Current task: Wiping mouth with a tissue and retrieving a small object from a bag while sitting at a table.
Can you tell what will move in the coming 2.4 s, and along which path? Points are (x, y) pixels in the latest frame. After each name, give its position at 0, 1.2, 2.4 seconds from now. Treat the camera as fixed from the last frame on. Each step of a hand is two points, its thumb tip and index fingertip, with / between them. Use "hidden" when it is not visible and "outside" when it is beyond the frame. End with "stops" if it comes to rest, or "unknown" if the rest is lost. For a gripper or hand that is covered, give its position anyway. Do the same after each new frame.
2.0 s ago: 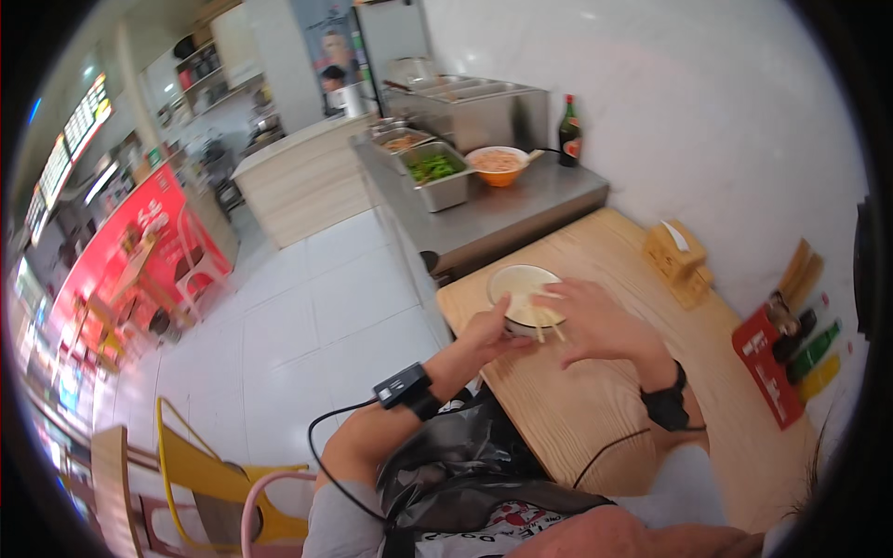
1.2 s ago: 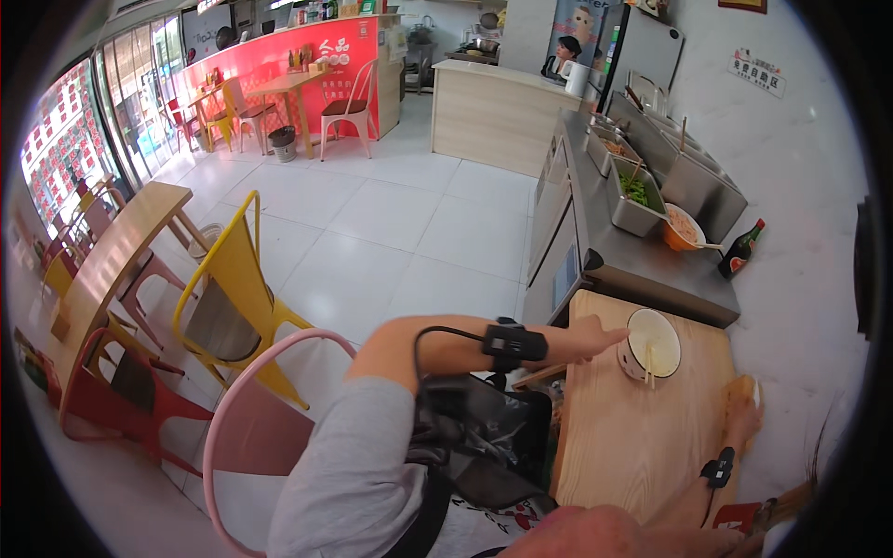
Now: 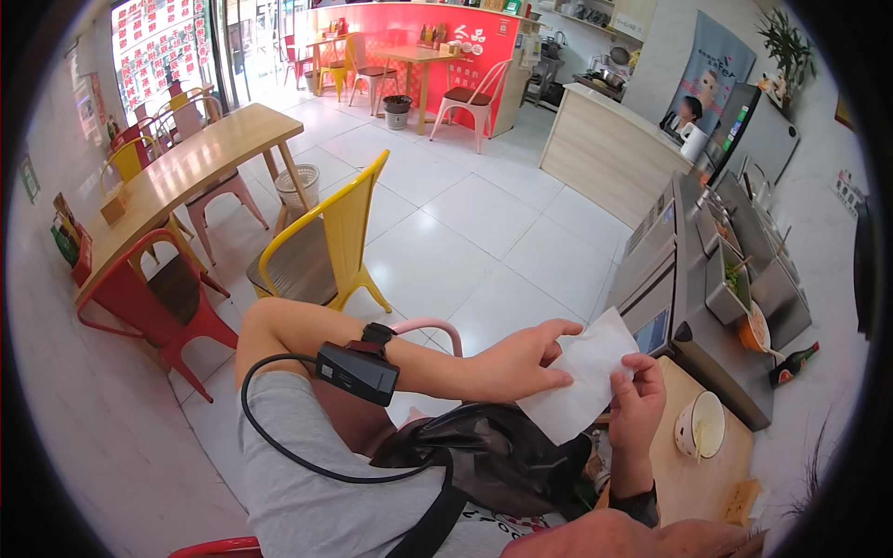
white paper tissue: (583, 377) (535, 359) (542, 362)
left hand: (564, 389)/(573, 326) (519, 368)/(526, 361) (547, 386)/(547, 389)
right hand: (612, 376)/(626, 358) (561, 393)/(553, 389) (587, 379)/(578, 382)

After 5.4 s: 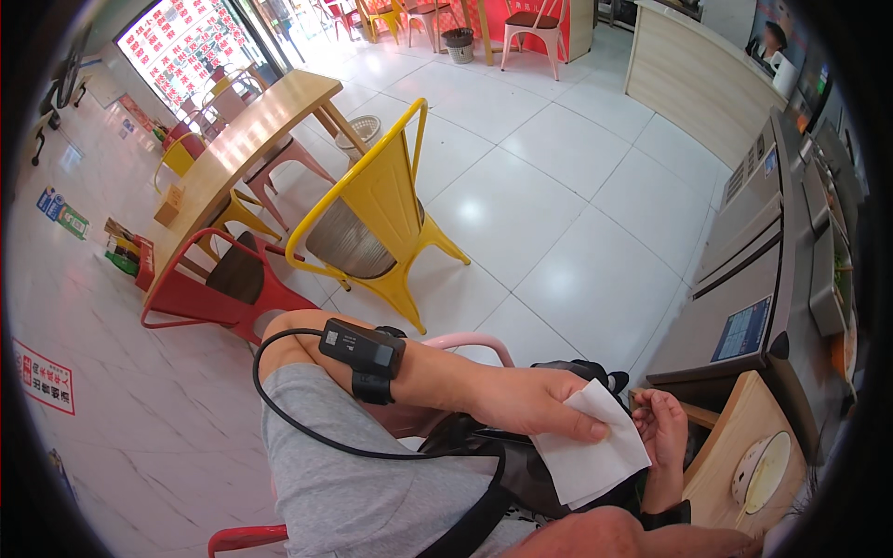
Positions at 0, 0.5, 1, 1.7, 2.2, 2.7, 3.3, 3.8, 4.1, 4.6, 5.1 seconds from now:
white paper tissue: (592, 449) (605, 438) (603, 437) (615, 428) (620, 429) (618, 461) (615, 455) (616, 455) (617, 455) (617, 451) (609, 443)
left hand: (603, 434)/(618, 437) (607, 428)/(622, 432) (603, 423)/(632, 419) (609, 414)/(638, 423) (607, 417)/(639, 434) (599, 457)/(624, 470) (579, 465)/(623, 483) (583, 461)/(623, 477) (583, 459)/(625, 477) (581, 456)/(627, 475) (587, 446)/(626, 477)

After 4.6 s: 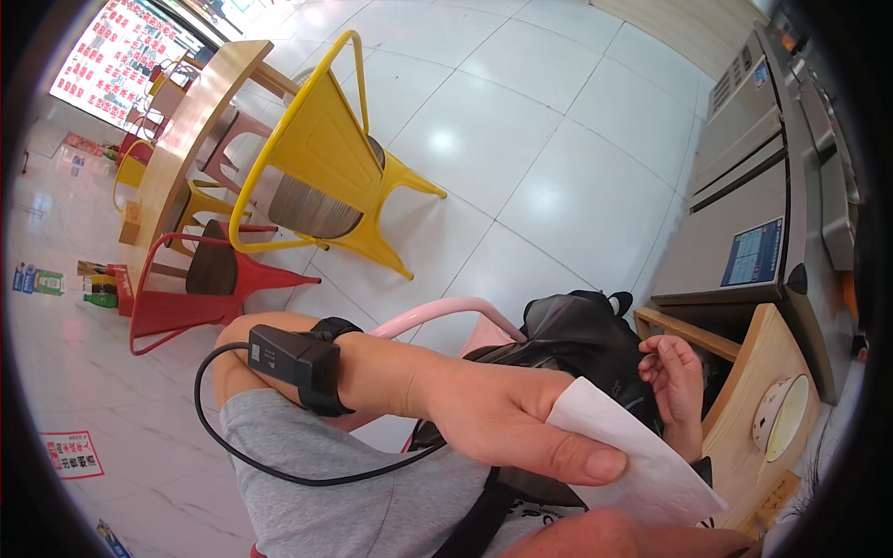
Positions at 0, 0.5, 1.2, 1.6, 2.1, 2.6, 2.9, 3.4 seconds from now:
white paper tissue: (638, 460) (628, 460) (600, 478) (598, 556) (601, 529) (617, 527) (589, 536) (631, 523)
left hand: (591, 483)/(649, 479) (598, 479)/(647, 495) (567, 499)/(607, 502) (517, 524)/(619, 544) outside/(600, 528) (561, 537)/(638, 494) (553, 544)/(623, 512) (523, 546)/(608, 541)

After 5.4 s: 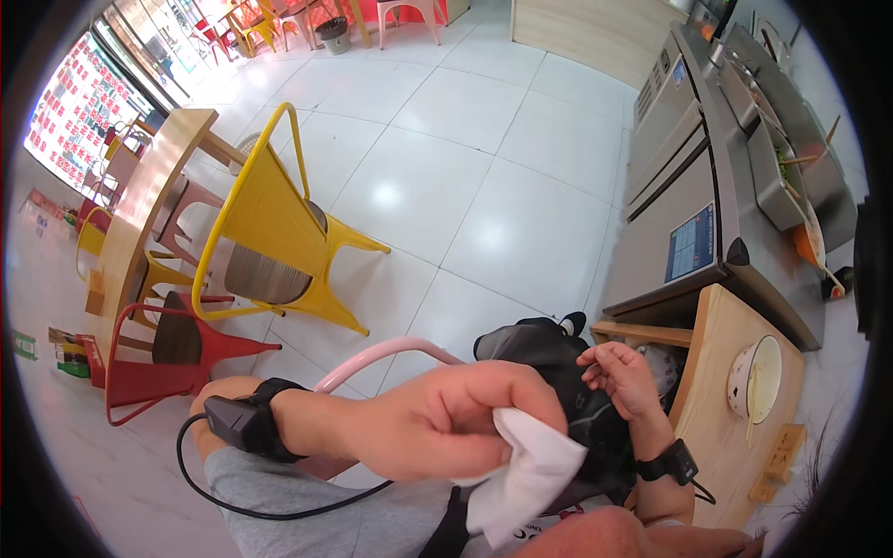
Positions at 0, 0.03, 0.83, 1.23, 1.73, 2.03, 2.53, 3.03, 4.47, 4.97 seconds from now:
white paper tissue: (527, 474) (517, 471) (554, 438) (507, 536) (558, 527) (573, 521) (558, 471) (500, 526) (509, 534) (546, 416)
left hand: (514, 467)/(527, 462) (516, 457)/(522, 462) (514, 461)/(529, 431) (501, 536)/(578, 511) (517, 531)/(563, 509) (539, 519)/(574, 488) (527, 499)/(596, 474) (515, 543)/(608, 496) (496, 551)/(513, 539) (523, 424)/(557, 406)

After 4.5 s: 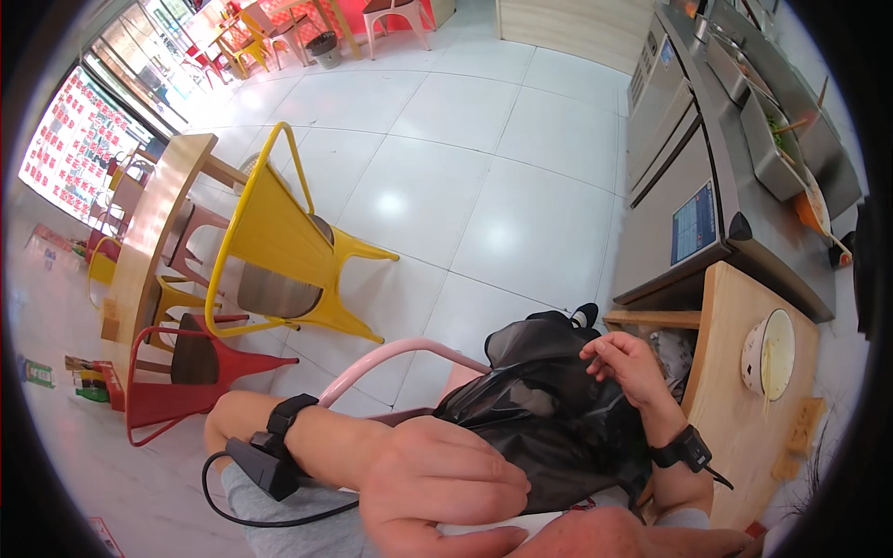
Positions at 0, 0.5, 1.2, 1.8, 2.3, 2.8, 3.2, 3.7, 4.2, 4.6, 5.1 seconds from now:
white paper tissue: (509, 526) (548, 407) (502, 355) (501, 355) (504, 356) (498, 380) (494, 390) (495, 396) (496, 397) (506, 371) (542, 416)
left hand: (498, 543)/(513, 531) (526, 416)/(558, 397) (506, 370)/(515, 378) (505, 369)/(514, 376) (523, 361)/(527, 361) (534, 335)/(522, 392) (529, 358)/(534, 384) (526, 373)/(536, 380) (531, 376)/(537, 385) (551, 398)/(549, 400) (591, 470)/(596, 461)

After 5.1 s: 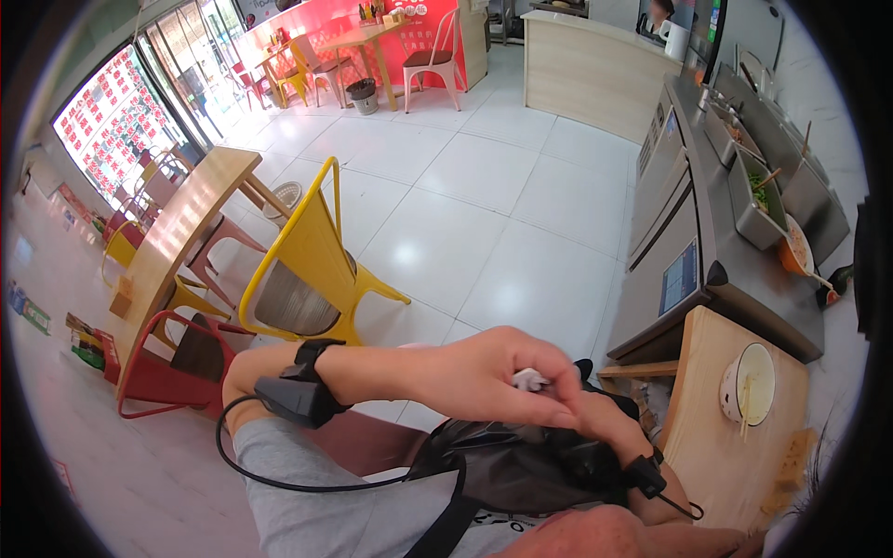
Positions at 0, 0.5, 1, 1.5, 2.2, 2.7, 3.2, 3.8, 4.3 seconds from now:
white paper tissue: (529, 379) (630, 431) (583, 429) (577, 423) (559, 485) (573, 445) (584, 404) (594, 305) (579, 219)
left hand: (567, 425)/(571, 422) (641, 499)/(644, 494) (607, 496)/(618, 496) (600, 491)/(618, 488) (563, 526)/(560, 500) (551, 515)/(578, 486) (616, 442)/(612, 434) (627, 326)/(608, 334) (585, 236)/(607, 231)

